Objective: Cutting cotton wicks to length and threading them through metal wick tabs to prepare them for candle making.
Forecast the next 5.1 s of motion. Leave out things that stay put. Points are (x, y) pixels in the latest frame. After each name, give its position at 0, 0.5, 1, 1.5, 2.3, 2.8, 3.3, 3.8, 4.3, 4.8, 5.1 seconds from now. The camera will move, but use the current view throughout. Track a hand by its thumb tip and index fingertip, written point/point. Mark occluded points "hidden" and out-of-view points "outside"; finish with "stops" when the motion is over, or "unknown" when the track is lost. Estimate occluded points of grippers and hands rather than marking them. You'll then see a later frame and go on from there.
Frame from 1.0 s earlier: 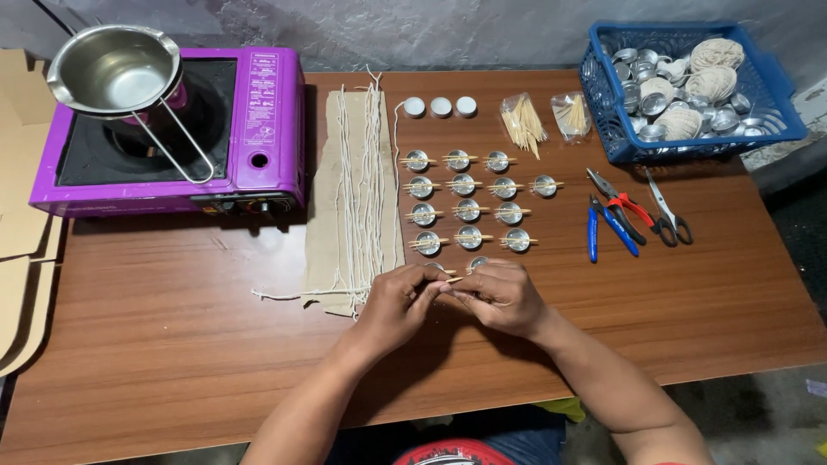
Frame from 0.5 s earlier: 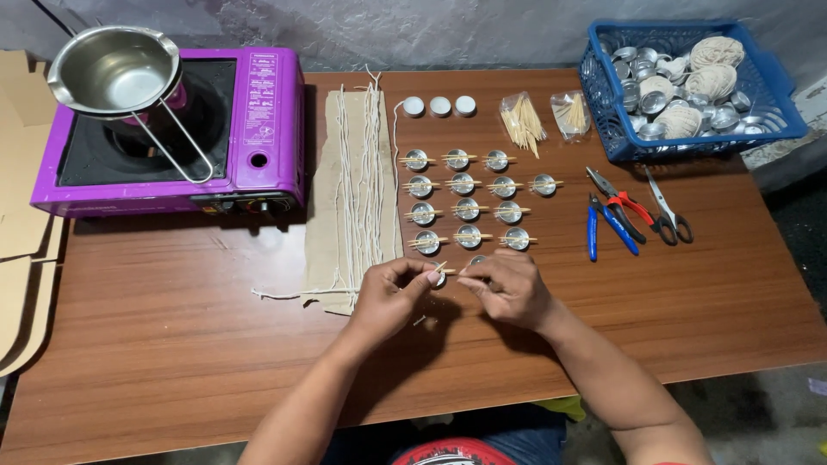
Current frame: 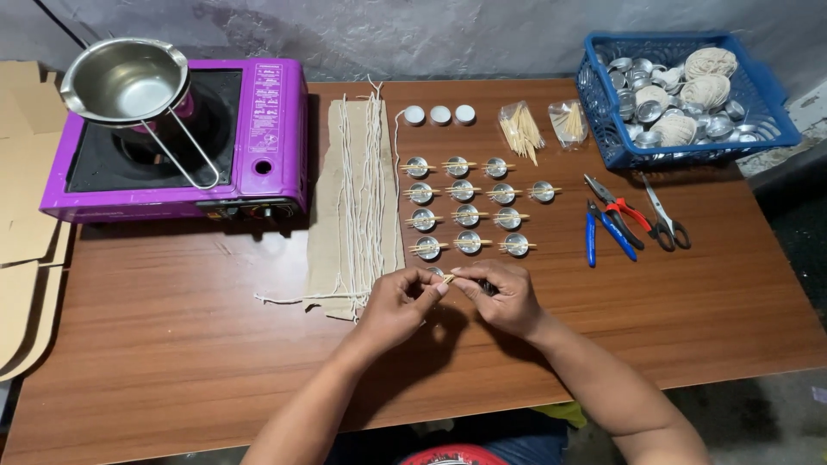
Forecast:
short cotton wick piece: (448, 279) (446, 281) (444, 277) (447, 274) (448, 277) (446, 284) (447, 295) (447, 307) (441, 298) (440, 288) (444, 279)
left hand: (442, 288)/(442, 287) (445, 287)/(444, 284) (438, 282)/(438, 279) (443, 279)/(441, 274) (443, 280)/(443, 276) (442, 286)/(444, 284) (441, 296)/(442, 298) (431, 317)/(430, 317) (434, 303)/(436, 303) (436, 291)/(437, 288) (442, 285)/(445, 281)
right hand: (454, 280)/(454, 273) (455, 281)/(453, 276) (459, 276)/(457, 273) (450, 285)/(446, 291) (449, 288)/(445, 290) (448, 294)/(446, 291) (445, 297)/(444, 296) (447, 296)/(449, 293) (449, 292)/(448, 289) (444, 288)/(442, 284) (450, 285)/(449, 282)

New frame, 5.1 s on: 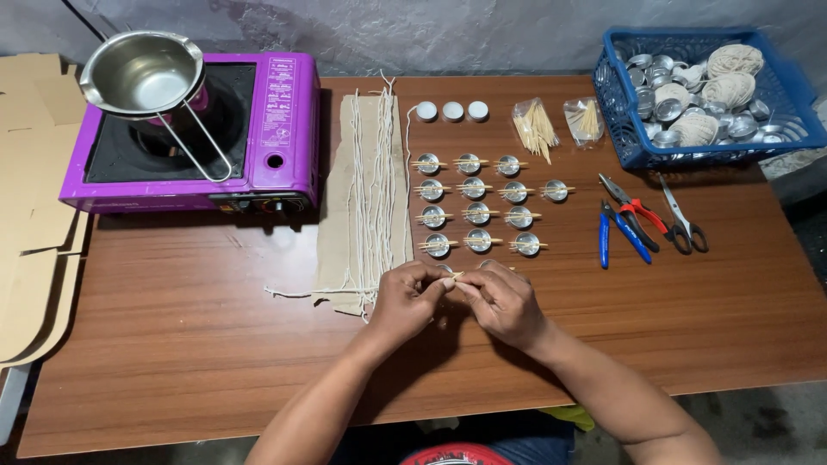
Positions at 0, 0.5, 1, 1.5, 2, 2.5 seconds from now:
short cotton wick piece: (454, 278) (455, 278) (455, 280) (456, 275) (458, 288) (457, 308)
left hand: (451, 284)/(455, 279) (449, 283)/(450, 279) (450, 282)/(449, 279) (450, 278)/(453, 274) (453, 288)/(453, 287) (450, 305)/(451, 310)

